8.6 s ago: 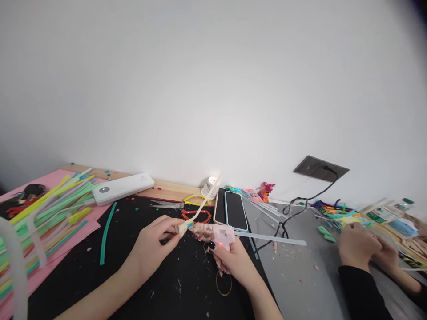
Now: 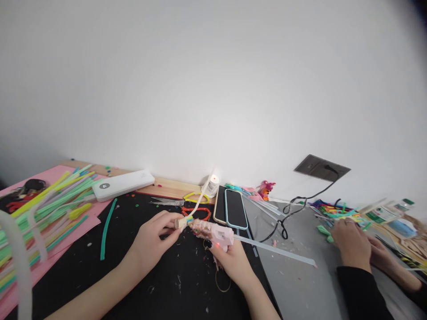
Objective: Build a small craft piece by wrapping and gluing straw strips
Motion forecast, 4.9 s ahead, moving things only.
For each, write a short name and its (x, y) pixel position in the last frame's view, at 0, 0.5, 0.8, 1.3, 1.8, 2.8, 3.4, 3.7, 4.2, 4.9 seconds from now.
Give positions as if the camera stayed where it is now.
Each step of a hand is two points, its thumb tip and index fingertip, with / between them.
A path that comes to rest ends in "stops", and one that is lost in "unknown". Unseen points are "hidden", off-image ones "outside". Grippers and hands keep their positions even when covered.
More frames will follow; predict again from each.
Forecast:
pink hot glue gun: (218, 233) (242, 226) (254, 223) (263, 228) stops
small blue and yellow craft piece with cream strip: (185, 221) (184, 221) (183, 219) (186, 225) (189, 231) (181, 218) (180, 216) (179, 215) (178, 215) (178, 220)
left hand: (181, 227)/(186, 222) (181, 226)/(182, 218) (181, 224)/(180, 216) (185, 229)/(185, 222) (184, 235)/(191, 233) (179, 217)/(182, 214) (177, 217)/(179, 214) (174, 217)/(179, 214) (171, 218)/(177, 216) (176, 219)/(178, 221)

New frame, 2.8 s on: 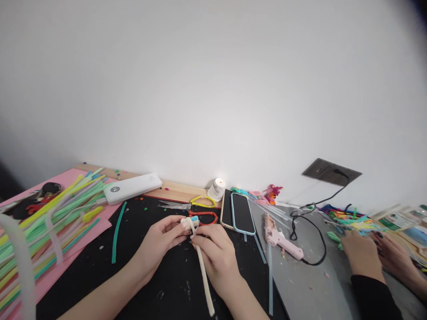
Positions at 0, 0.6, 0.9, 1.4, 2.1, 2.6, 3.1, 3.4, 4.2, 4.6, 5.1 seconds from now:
small blue and yellow craft piece with cream strip: (190, 223) (189, 220) (188, 220) (187, 220) (187, 225) (188, 228) (188, 231) (187, 234) (183, 237) (183, 240) (183, 242)
left hand: (188, 221)/(190, 219) (186, 222)/(187, 218) (182, 222)/(188, 219) (180, 223)/(185, 221) (185, 224)/(187, 226) (185, 227)/(186, 231) (185, 227)/(187, 234) (187, 230)/(187, 238) (191, 227)/(186, 243) (192, 235)/(184, 247) (196, 233)/(188, 256)
right hand: (200, 243)/(189, 241) (200, 240)/(190, 237) (202, 242)/(189, 234) (204, 236)/(196, 233) (203, 233)/(202, 231) (204, 233)/(205, 234) (204, 234)/(206, 236) (201, 236)/(202, 236) (194, 242)/(196, 247) (191, 246)/(195, 252) (188, 251)/(193, 255)

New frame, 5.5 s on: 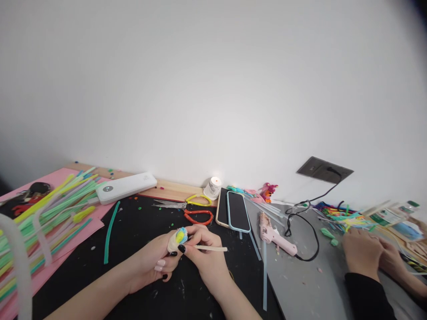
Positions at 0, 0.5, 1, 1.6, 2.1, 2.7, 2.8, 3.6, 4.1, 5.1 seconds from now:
small blue and yellow craft piece with cream strip: (177, 239) (178, 239) (192, 224) (189, 226) (188, 225) (188, 229) (187, 227) (190, 237) (197, 253) (192, 233)
left hand: (188, 229)/(181, 252) (188, 226)/(186, 249) (190, 230)/(189, 220) (190, 235)/(188, 219) (187, 232)/(188, 222) (187, 232)/(189, 226) (187, 233)/(188, 226) (190, 239)/(191, 241) (192, 254)/(195, 260) (191, 235)/(192, 234)
right hand: (181, 247)/(185, 251) (180, 247)/(185, 252) (195, 231)/(199, 237) (194, 232)/(197, 239) (193, 232)/(196, 238) (194, 238)/(192, 233) (195, 237)/(191, 237) (200, 233)/(198, 237) (203, 228)/(208, 235) (275, 240)/(274, 228)

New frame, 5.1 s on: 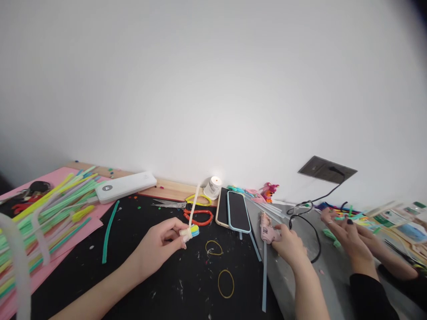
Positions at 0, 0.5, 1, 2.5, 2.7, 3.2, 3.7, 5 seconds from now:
pink hot glue gun: (268, 232) (254, 235) (228, 239) hidden hidden hidden (225, 241) hidden

